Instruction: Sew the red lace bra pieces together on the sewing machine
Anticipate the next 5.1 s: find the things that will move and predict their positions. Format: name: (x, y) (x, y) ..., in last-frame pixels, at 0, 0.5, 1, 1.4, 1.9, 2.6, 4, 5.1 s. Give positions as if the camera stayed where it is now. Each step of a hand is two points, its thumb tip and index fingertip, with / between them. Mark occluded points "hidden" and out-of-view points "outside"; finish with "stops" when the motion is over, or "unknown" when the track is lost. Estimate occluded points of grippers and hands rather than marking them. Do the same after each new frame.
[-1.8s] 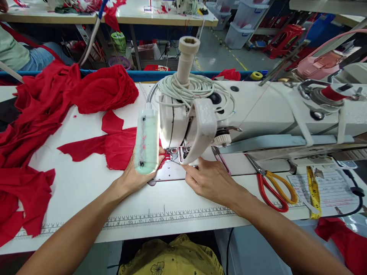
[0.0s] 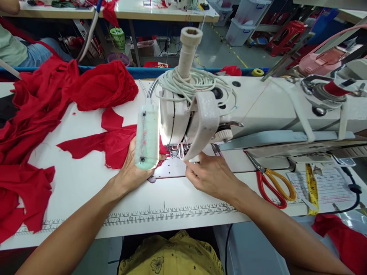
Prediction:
left hand: (156, 159)/(163, 161) (158, 157)/(163, 161) (163, 157)/(163, 153) (162, 155)/(159, 162) (159, 156)/(165, 156) (158, 156)/(165, 156) (157, 162)/(168, 157) (159, 164)/(168, 152)

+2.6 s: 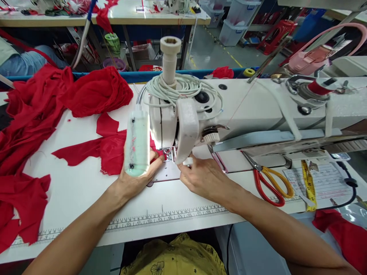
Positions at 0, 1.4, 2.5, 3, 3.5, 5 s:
left hand: (155, 160)/(161, 159) (153, 166)/(164, 160) (155, 167)/(164, 155) (156, 165)/(162, 158) (150, 170)/(162, 158) (151, 156)/(150, 159)
right hand: (186, 170)/(184, 169) (187, 170)/(181, 167) (183, 169)/(180, 168) (184, 170)/(181, 170) (186, 171)/(184, 178) unknown

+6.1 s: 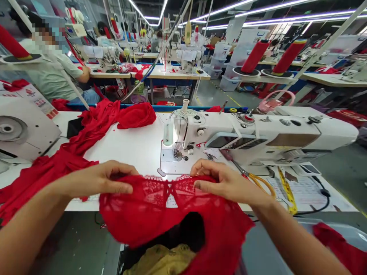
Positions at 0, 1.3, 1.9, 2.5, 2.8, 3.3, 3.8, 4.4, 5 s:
red lace bra: (171, 206) (178, 183) (177, 184) (178, 184) (178, 183) stops
left hand: (137, 186)/(136, 186) (172, 187)/(177, 176) (172, 188)/(175, 176) (172, 188)/(175, 177) (175, 179)/(178, 175) (174, 184)/(173, 167) (173, 184)/(176, 171) (172, 184)/(177, 174) (171, 185)/(169, 166)
right hand: (193, 180)/(194, 177) (180, 181)/(180, 176) (181, 182)/(180, 176) (182, 182)/(175, 173) (182, 178)/(178, 171) (180, 186)/(179, 168) (180, 185)/(179, 168) (180, 174)/(175, 165) (180, 186)/(179, 167)

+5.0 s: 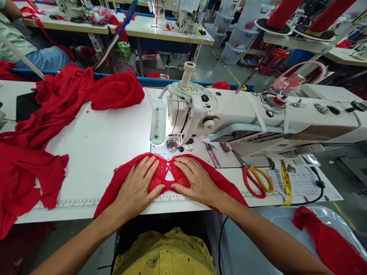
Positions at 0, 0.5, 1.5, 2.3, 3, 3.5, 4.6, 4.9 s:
red lace bra: (169, 179) (169, 177) (164, 179) (162, 180) (162, 182) (164, 186) (167, 181) (167, 180)
left hand: (162, 184)/(158, 161) (161, 183)/(159, 159) (167, 194)/(174, 178) (158, 182)/(163, 179) (157, 186)/(162, 193) (163, 188)/(167, 180) (161, 181)/(167, 168) (162, 182)/(164, 164)
right hand: (172, 185)/(171, 163) (173, 185)/(172, 161) (171, 158)/(170, 163) (166, 163)/(169, 166) (167, 161)/(168, 164) (180, 168)/(170, 165) (166, 182)/(168, 162) (167, 183)/(169, 162)

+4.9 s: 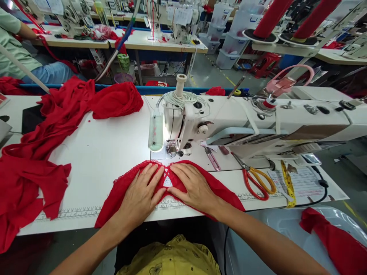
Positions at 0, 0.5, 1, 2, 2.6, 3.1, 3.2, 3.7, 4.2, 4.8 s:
right hand: (168, 187)/(169, 167) (169, 186)/(170, 162) (170, 185)/(171, 160) (170, 186)/(171, 161) (170, 186)/(170, 162) (170, 185)/(167, 168) stops

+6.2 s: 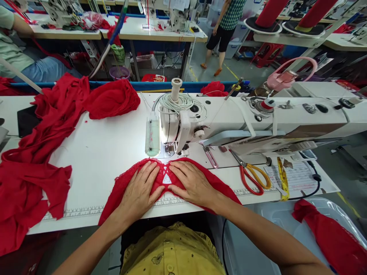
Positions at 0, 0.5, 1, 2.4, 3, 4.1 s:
left hand: (162, 185)/(160, 167) (162, 185)/(160, 167) (154, 167)/(156, 157) (162, 185)/(167, 171) stops
right hand: (169, 186)/(168, 167) (170, 187)/(168, 168) (185, 165)/(183, 157) (168, 182)/(167, 170) stops

